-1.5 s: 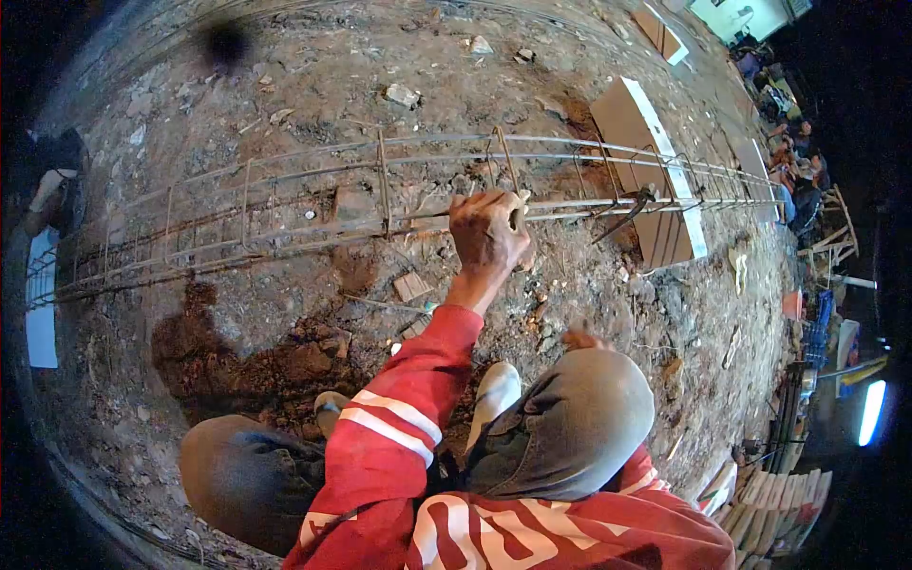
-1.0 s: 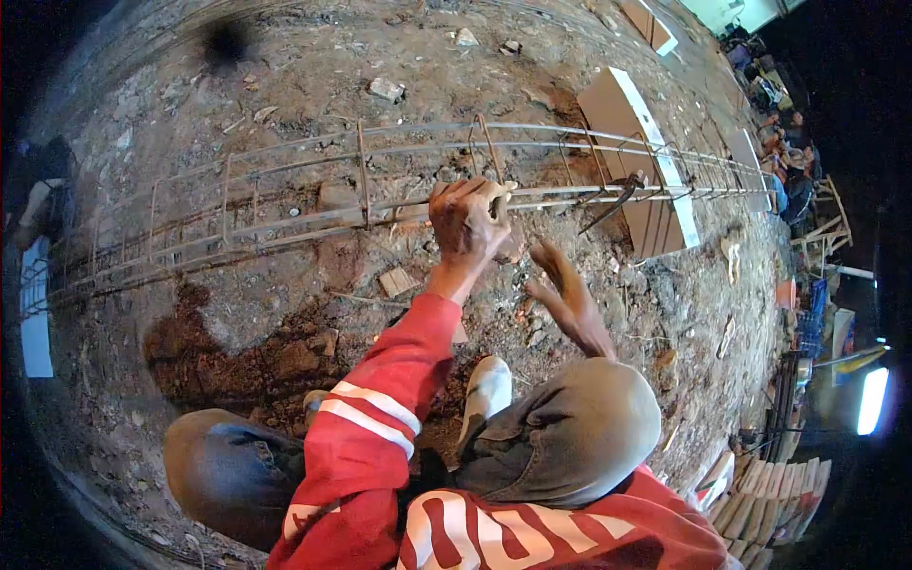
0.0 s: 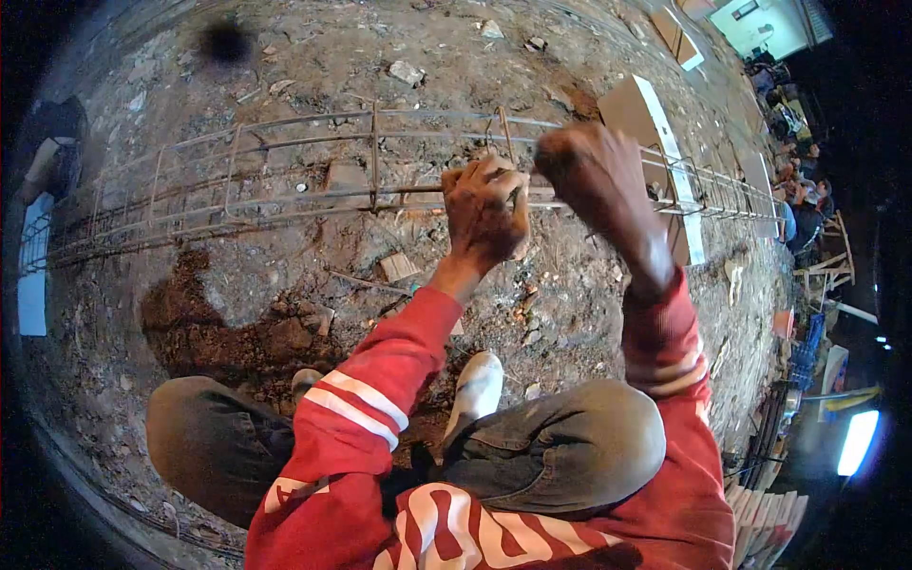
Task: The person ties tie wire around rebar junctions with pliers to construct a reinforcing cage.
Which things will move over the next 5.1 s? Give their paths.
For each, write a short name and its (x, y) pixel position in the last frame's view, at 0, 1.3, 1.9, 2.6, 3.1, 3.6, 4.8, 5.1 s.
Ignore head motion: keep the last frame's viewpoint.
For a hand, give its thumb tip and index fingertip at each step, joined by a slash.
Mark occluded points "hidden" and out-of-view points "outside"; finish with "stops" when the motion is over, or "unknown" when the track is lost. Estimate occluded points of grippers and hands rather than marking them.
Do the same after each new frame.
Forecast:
long-handled steel pliers: hidden (715, 239) (594, 221) (554, 198) (555, 172) (549, 168) (549, 142) (587, 185)
short piece of tie wire: (529, 172) (511, 197) (528, 197) (527, 196) (523, 192) (520, 192) (527, 187) (527, 188)
right hand: (552, 169)/(555, 165) (741, 233)/(734, 228) (613, 218)/(599, 180) (599, 213)/(586, 186) (593, 164)/(564, 144) (585, 161)/(566, 139) (592, 103)/(557, 89) (637, 216)/(633, 195)

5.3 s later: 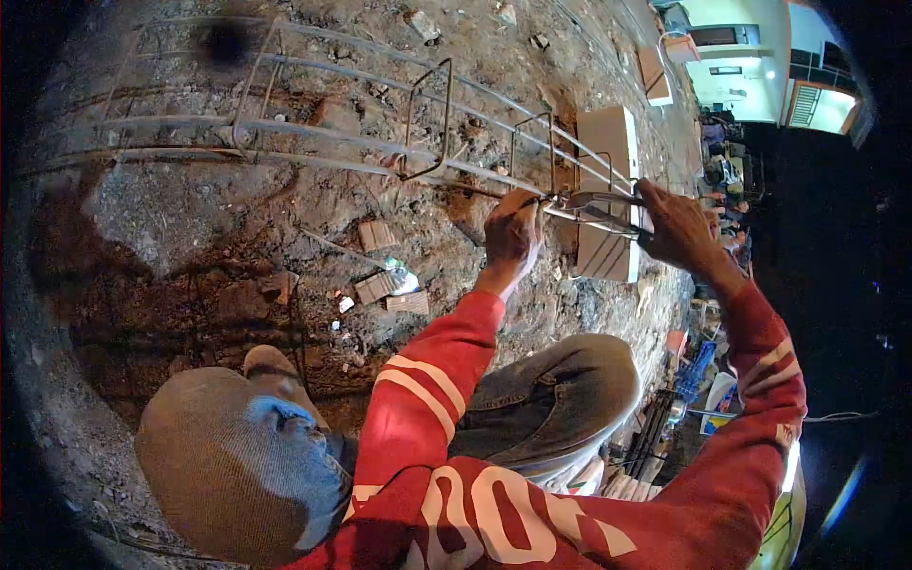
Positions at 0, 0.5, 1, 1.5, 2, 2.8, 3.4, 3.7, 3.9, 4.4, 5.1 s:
long-handled steel pliers: (598, 208) (601, 199) (610, 201) (615, 198) (619, 199) (634, 187) (626, 210) (633, 197) (626, 228) (614, 268) (591, 169)
left hand: (536, 209)/(542, 199) (542, 205)/(539, 201) (581, 196)/(589, 198) (592, 190)/(600, 203) (593, 182)/(605, 189) (567, 161)/(590, 174) (570, 164)/(587, 174) (598, 190)/(605, 192) (601, 185)/(606, 188) (608, 217)/(602, 221) (648, 126)/(640, 133)
right hand: (646, 235)/(641, 202) (659, 199)/(642, 165) (655, 205)/(644, 179) (658, 203)/(646, 184) (653, 202)/(640, 184) (668, 195)/(658, 155) (654, 257)/(671, 250) (650, 211)/(665, 192) (636, 253)/(652, 252) (620, 286)/(599, 284) (559, 245)/(561, 230)

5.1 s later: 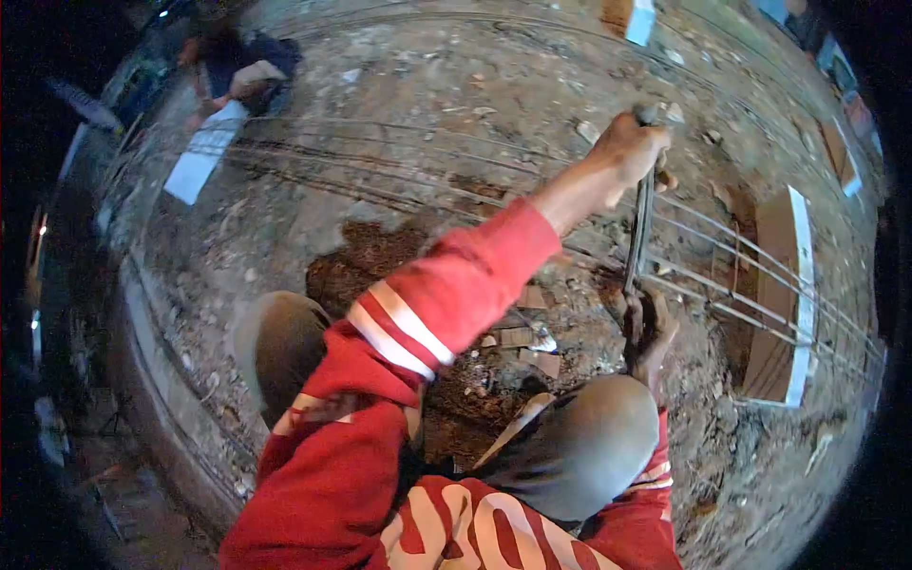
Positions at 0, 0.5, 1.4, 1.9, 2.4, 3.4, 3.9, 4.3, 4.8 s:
long-handled steel pliers: (643, 207) (547, 88) (328, 30) (333, 112) (374, 143) (373, 170) (373, 183) stops
short piece of tie wire: hidden (576, 101) (377, 76) hidden hidden (495, 251) (557, 301) (517, 247) (524, 226)
left hand: (666, 142)/(661, 152) outside/(581, 5) (337, 46)/(350, 39) (326, 84)/(331, 81) (379, 86)/(379, 86) (482, 173)/(495, 180) (545, 256)/(547, 261) (534, 205)/(507, 203) (528, 203)/(515, 203)
right hand: (640, 296)/(645, 282) (568, 107)/(563, 107) (381, 41)/(381, 80) unknown

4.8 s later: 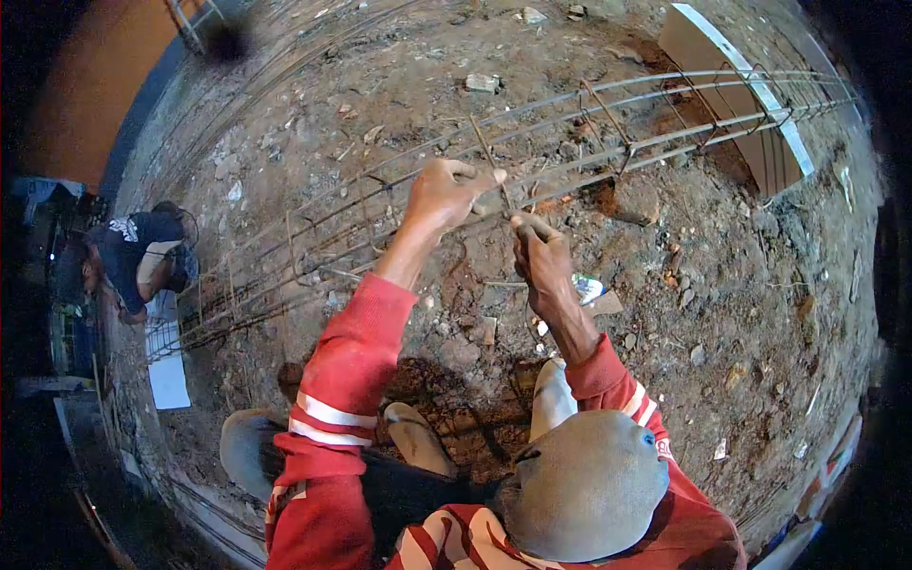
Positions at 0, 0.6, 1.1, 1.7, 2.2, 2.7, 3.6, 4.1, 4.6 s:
long-handled steel pliers: (331, 268) (331, 268) (331, 268) (331, 268) (331, 268) (331, 268) (331, 268) (331, 268) (432, 214)
short piece of tie wire: (509, 202) (507, 201) (509, 179) (519, 199) (513, 201) (506, 204) (510, 213) hidden hidden
left hand: (497, 179)/(483, 189) (500, 187)/(496, 189) (502, 197)/(493, 192) (505, 194)/(493, 194) (505, 198)/(492, 196) (503, 199)/(494, 196) (516, 213)/(496, 197) (316, 254)/(289, 228) (255, 220)/(256, 200)
right hand: (515, 220)/(506, 223) (515, 214)/(508, 218) (507, 165)/(515, 160) (540, 206)/(536, 186) (527, 221)/(528, 209) (561, 374)/(558, 362) (546, 250)/(544, 238) (504, 231)/(505, 215) (338, 284)/(326, 164)

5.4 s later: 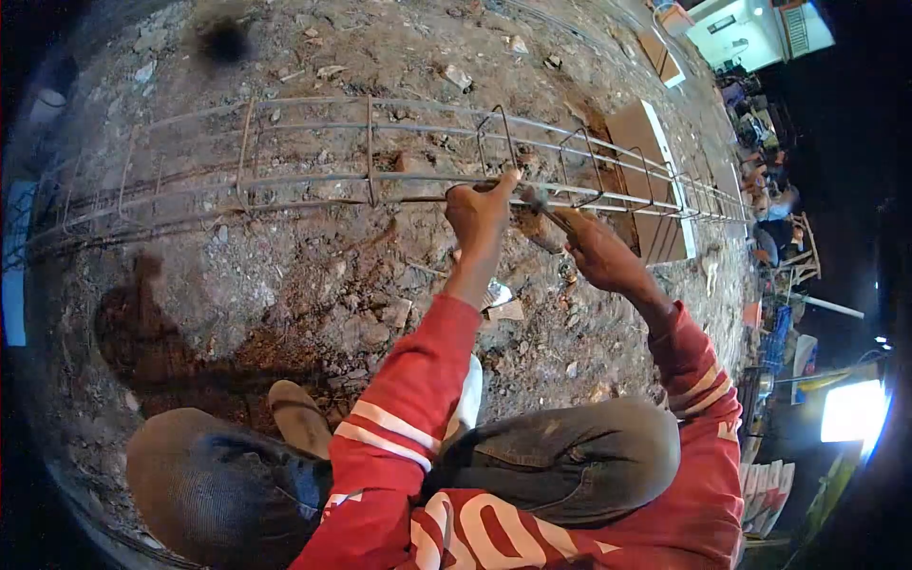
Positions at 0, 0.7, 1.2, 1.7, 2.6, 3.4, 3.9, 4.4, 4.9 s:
long-handled steel pliers: (551, 214) (548, 246) (555, 252) (555, 232) (531, 243) (553, 245) (545, 249) (554, 265) (543, 275)
short piece of tie wire: (522, 188) (517, 189) (520, 193) (522, 192) (504, 193) hidden hidden hidden hidden
left hand: (513, 175)/(491, 194) (520, 168)/(499, 186) (531, 147)/(482, 153) (516, 148)/(496, 155) (505, 145)/(482, 157) (562, 201)/(567, 211) (552, 204)/(558, 222) (538, 195)/(542, 218) (535, 196)/(539, 217)
right hand: (572, 244)/(556, 207) (548, 273)/(529, 260) (561, 269)/(547, 269) (577, 268)/(577, 248) (535, 297)/(543, 266) (570, 288)/(572, 273) (555, 295)/(553, 295) (563, 293)/(574, 277) (563, 307)/(557, 328)

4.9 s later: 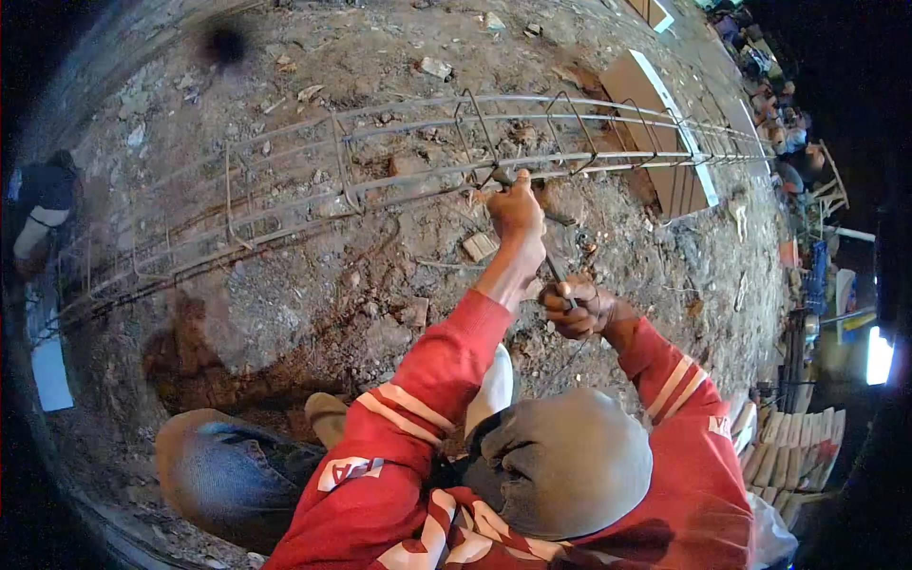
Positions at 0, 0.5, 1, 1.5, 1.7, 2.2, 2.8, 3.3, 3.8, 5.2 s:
long-handled steel pliers: (543, 254) (517, 254) (511, 225) (436, 52) (359, 93) (97, 225) (137, 298) stops
short piece of tie wire: hidden hidden hidden hidden outside outside (163, 35) (131, 83) (376, 173) (361, 223)
left hand: (522, 172)/(530, 193) (538, 187)/(533, 205) (573, 162)/(569, 184) outside (510, 1)/(453, 15) unknown
right hand: (568, 284)/(567, 306) (566, 258)/(531, 286) (580, 284)/(571, 265) (573, 44)/(533, 35) outside outside (177, 34)/(175, 20) (126, 64)/(137, 41) (385, 199)/(386, 191) (371, 230)/(359, 234)

